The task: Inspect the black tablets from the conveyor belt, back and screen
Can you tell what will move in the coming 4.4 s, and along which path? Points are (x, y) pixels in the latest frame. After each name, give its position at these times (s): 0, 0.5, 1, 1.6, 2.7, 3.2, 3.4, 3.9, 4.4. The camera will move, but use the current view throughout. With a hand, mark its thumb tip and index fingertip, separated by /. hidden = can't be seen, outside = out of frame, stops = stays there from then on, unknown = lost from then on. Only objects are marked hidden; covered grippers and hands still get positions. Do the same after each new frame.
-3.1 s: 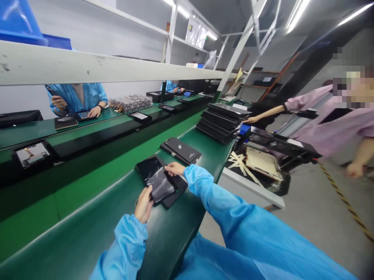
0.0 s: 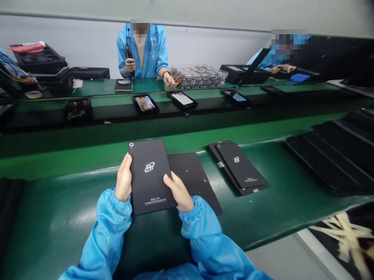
black tablet with white logo: (151, 176) (156, 170) (150, 158) (152, 178) (147, 189) (140, 191) (147, 186) (156, 190) (186, 197)
left hand: (131, 153)/(136, 150) (145, 156)/(144, 149) (132, 149)/(130, 137) (124, 165)/(119, 147) (110, 164)/(113, 152) (110, 159)/(118, 155) (118, 161)/(124, 151) (140, 188)/(138, 166) (168, 195)/(179, 189)
right hand: (163, 173)/(157, 168) (172, 167)/(163, 163) (164, 161)/(159, 151) (164, 168)/(156, 156) (165, 179)/(161, 165) unknown

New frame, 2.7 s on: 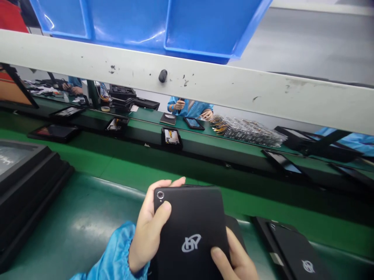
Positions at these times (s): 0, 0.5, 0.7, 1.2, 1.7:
black tablet with white logo: (191, 243) (192, 246) (201, 244) (202, 251) outside
left hand: (168, 198)/(169, 184) (166, 191)/(173, 189) (174, 198)/(178, 187) (193, 242)/(192, 212) (224, 272)/(242, 274)

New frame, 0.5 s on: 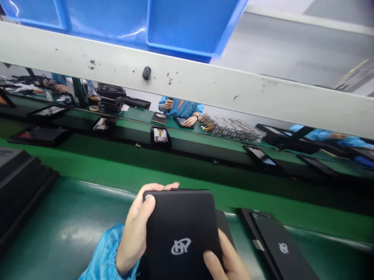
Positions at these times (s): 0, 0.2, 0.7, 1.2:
black tablet with white logo: (181, 245) (189, 242) (191, 248) outside
left hand: (155, 192)/(162, 190) (163, 198)/(167, 187) (181, 241)/(180, 211) (211, 268)/(228, 267)

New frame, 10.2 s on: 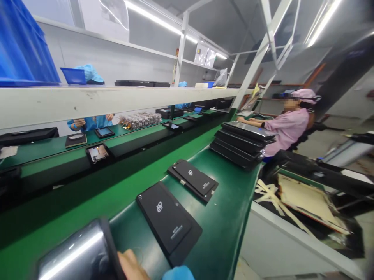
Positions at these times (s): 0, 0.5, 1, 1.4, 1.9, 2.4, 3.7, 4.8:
black tablet with white logo: (79, 257) (110, 252) (146, 247) (113, 262) (83, 246) (82, 241) outside outside

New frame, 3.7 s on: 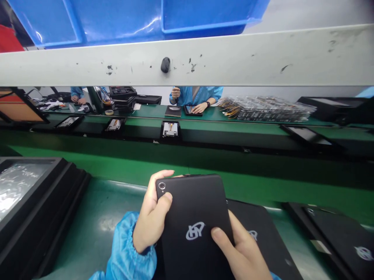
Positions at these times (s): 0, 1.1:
right hand: (210, 220)/(202, 200) (212, 226)/(203, 210)

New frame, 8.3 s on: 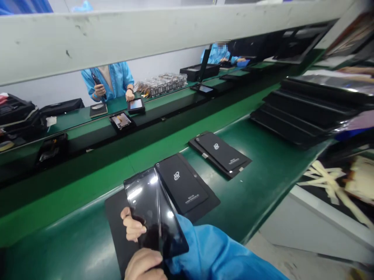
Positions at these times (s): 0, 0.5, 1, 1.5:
black tablet with white logo: (155, 215) (129, 207) (119, 216) (129, 225)

